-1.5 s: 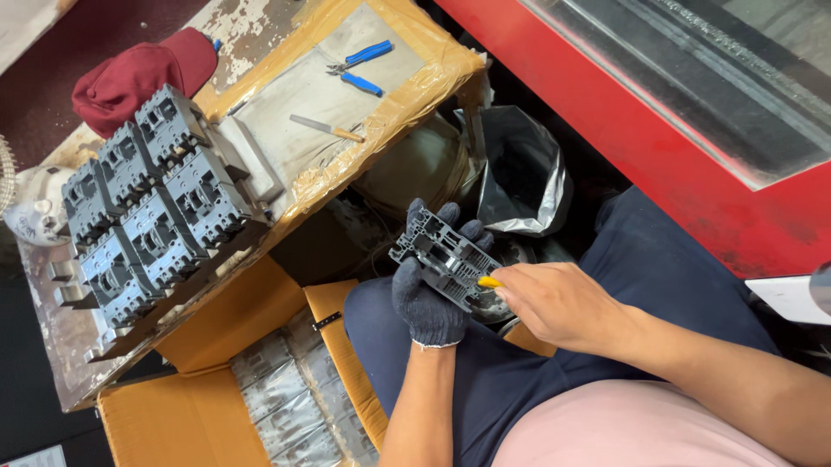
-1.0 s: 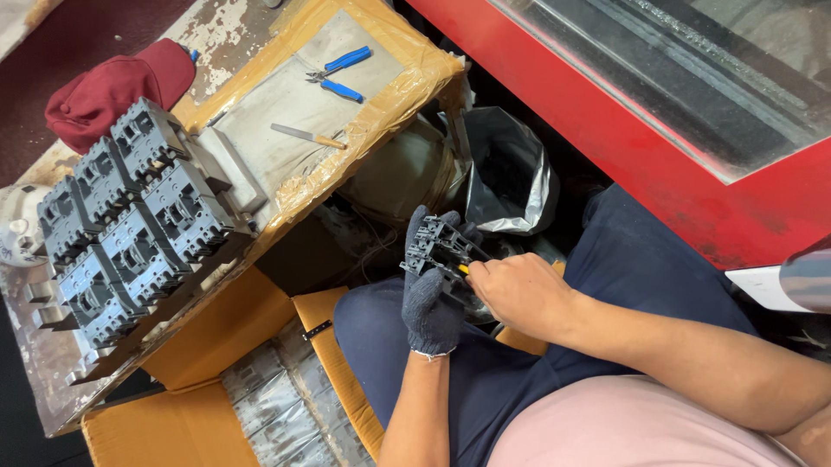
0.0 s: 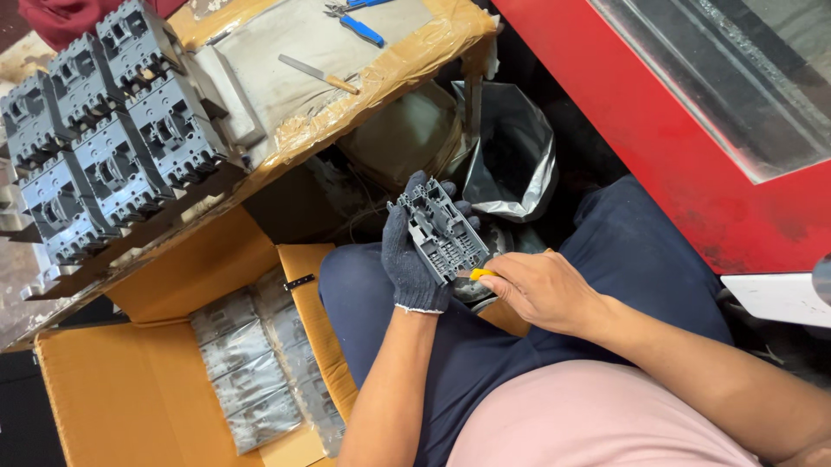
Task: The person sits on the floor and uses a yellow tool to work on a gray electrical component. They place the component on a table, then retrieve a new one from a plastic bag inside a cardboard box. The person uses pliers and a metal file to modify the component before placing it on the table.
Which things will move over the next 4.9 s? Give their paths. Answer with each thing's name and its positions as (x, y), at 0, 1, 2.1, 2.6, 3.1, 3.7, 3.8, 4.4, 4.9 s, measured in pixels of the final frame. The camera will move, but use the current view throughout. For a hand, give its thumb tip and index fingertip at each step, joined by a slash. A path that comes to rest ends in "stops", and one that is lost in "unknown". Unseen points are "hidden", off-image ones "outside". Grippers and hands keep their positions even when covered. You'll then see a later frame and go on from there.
yellow utility knife: (479, 274) (489, 255) (491, 251) (486, 258) (457, 343) (494, 256) (499, 255) (531, 246) (560, 234)
gray plastic breaker housing: (439, 231) (430, 231) (437, 230) (438, 230) (439, 222) (442, 226) (440, 225) (457, 231) (512, 216)
left hand: (392, 208)/(422, 172) (382, 213)/(409, 178) (394, 212)/(414, 178) (399, 212)/(421, 177) (404, 204)/(409, 175) (413, 209)/(419, 174) (410, 210)/(419, 173) (419, 233)/(430, 168) (461, 196)/(483, 193)
right hand: (485, 281)/(488, 274) (499, 264)/(482, 244) (497, 258)/(489, 246) (493, 263)/(491, 257) (468, 334)/(467, 333) (472, 279)/(472, 234) (477, 278)/(475, 232) (508, 262)/(501, 226) (523, 239)/(529, 218)

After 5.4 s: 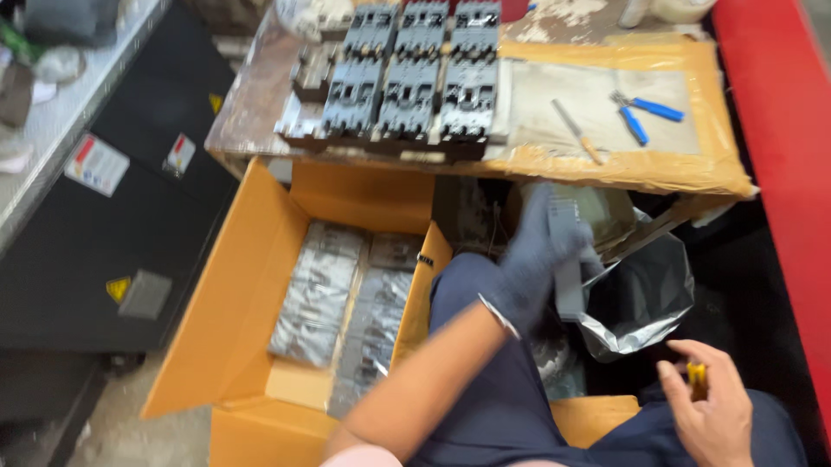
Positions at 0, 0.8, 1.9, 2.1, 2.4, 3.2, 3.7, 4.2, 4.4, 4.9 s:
yellow utility knife: (697, 379) (621, 364) (611, 364) (613, 360) (609, 347) (657, 341) (622, 141) (625, 126) stops
gray plastic breaker housing: (352, 97) (352, 97) (352, 97) (352, 97) (352, 97) (391, 11) hidden hidden hidden (605, 361)
left hand: (587, 228)/(562, 183) outside (329, 27)/(326, 27) (328, 19)/(323, 21) (338, 4)/(329, 9) (401, 68)/outside (604, 387)/(597, 369) (601, 361)/(606, 344) (595, 355)/(600, 339) (607, 346)/(625, 340)
right hand: (661, 369)/(680, 346) (623, 375)/(618, 376) (619, 380)/(615, 379) (617, 375)/(614, 376) (614, 359)/(610, 356) (670, 363)/(663, 348) (662, 166)/(645, 162) (577, 218)/(580, 208) (566, 220)/(569, 215) (647, 266)/(642, 264)

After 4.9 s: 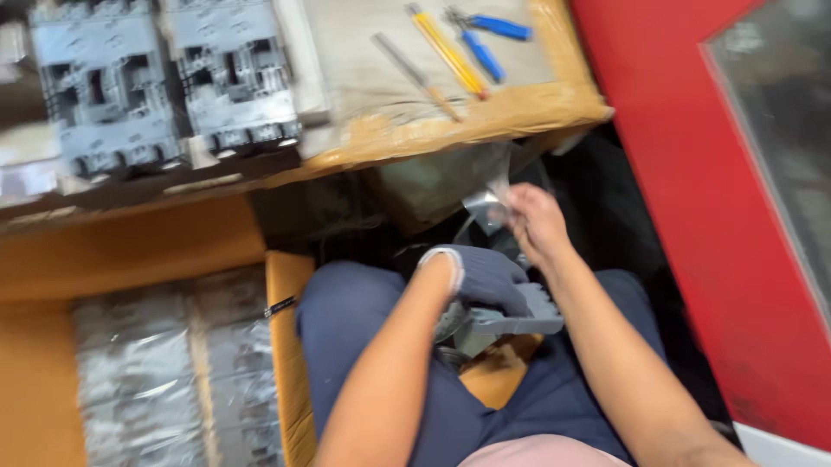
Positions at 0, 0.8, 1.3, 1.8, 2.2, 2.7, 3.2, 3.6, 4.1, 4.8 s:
gray plastic breaker housing: (509, 320) (532, 324) (509, 287) (515, 289) (501, 286) (542, 380) (527, 342) (529, 332) (514, 314) (516, 312)
clear plastic bag: (490, 192) (573, 277) (525, 277) (514, 272) (513, 295) (556, 269) (562, 261) (557, 285) (554, 268) (556, 266)
left hand: (510, 312)/(520, 292) (533, 332)/(557, 324) (523, 310)/(534, 275) (527, 316)/(535, 283) (510, 296)/(525, 279) (557, 384)/(574, 357) (551, 348)/(550, 294) (556, 339)/(550, 282) (538, 311)/(533, 281) (542, 309)/(533, 274)
right hand: (514, 198)/(509, 197) (586, 287)/(569, 269) (572, 309)/(542, 304) (526, 304)/(517, 304) (523, 287)/(525, 300) (580, 256)/(560, 277) (583, 260)/(561, 275) (558, 274)/(530, 282) (548, 324)/(576, 287) (542, 306)/(551, 311)

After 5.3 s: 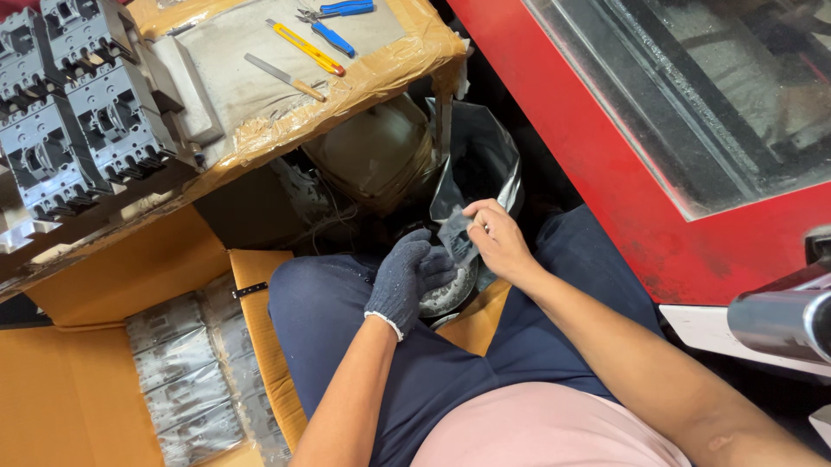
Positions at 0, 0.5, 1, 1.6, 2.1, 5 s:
gray plastic breaker housing: (457, 246) (454, 270) (450, 297) (452, 240) (456, 277) (241, 442)
clear plastic bag: (457, 240) (456, 254) (450, 292) (452, 240) (456, 277) (241, 442)
left hand: (422, 246)/(428, 231) (471, 259)/(459, 229) (413, 237)/(423, 226) (442, 259)/(431, 219) (415, 298)/(406, 273) unknown
right hand: (470, 227)/(480, 233) (468, 251)/(471, 246) (459, 247)/(421, 277) (436, 280)/(465, 227) (459, 314)/(445, 259) (316, 182)/(315, 172)

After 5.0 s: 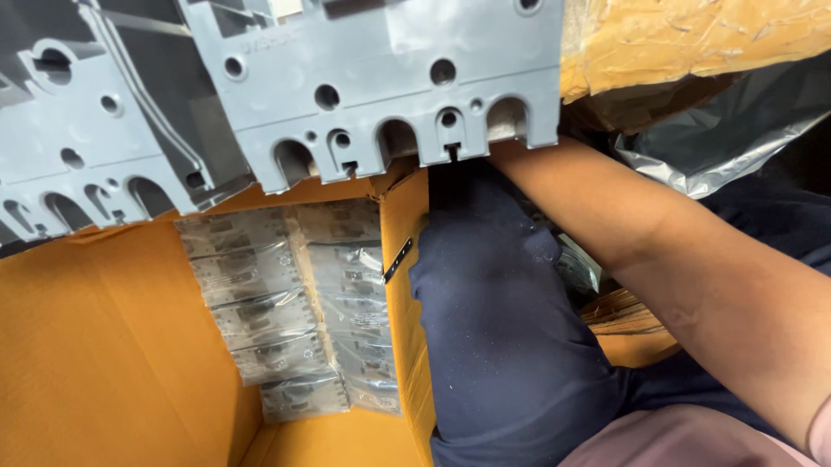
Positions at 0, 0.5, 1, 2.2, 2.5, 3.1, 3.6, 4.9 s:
flat cardboard sheet: hidden (485, 64) (718, 248) outside (161, 448) (307, 443) outside (310, 447)
right hand: (430, 63)/(431, 43) (475, 89)/(485, 62) (696, 263)/(700, 252) (734, 265)/(723, 254) (739, 268)/(727, 259) (724, 253)/(709, 251) (715, 246)/(700, 240) (720, 247)/(705, 237)

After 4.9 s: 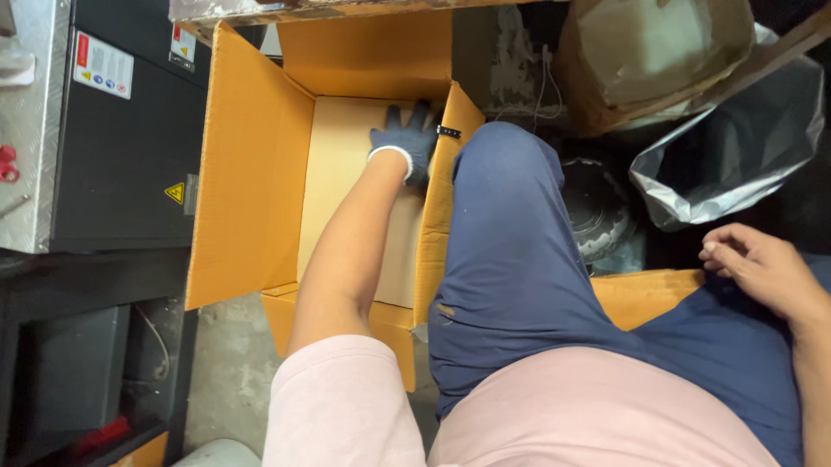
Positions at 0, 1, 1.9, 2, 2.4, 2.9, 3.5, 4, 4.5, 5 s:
flat cardboard sheet: (361, 201) (356, 204) (447, 185) (447, 185) hidden hidden hidden hidden hidden hidden
left hand: (434, 176)/(438, 111) (371, 301)/(318, 237) (798, 268)/(811, 238) outside (678, 281)/(671, 268) (692, 221)/(691, 208) (730, 181)/(733, 165) outside outside outside
right hand: (712, 246)/(704, 242) (684, 243)/(677, 244) outside outside outside outside outside outside outside unknown

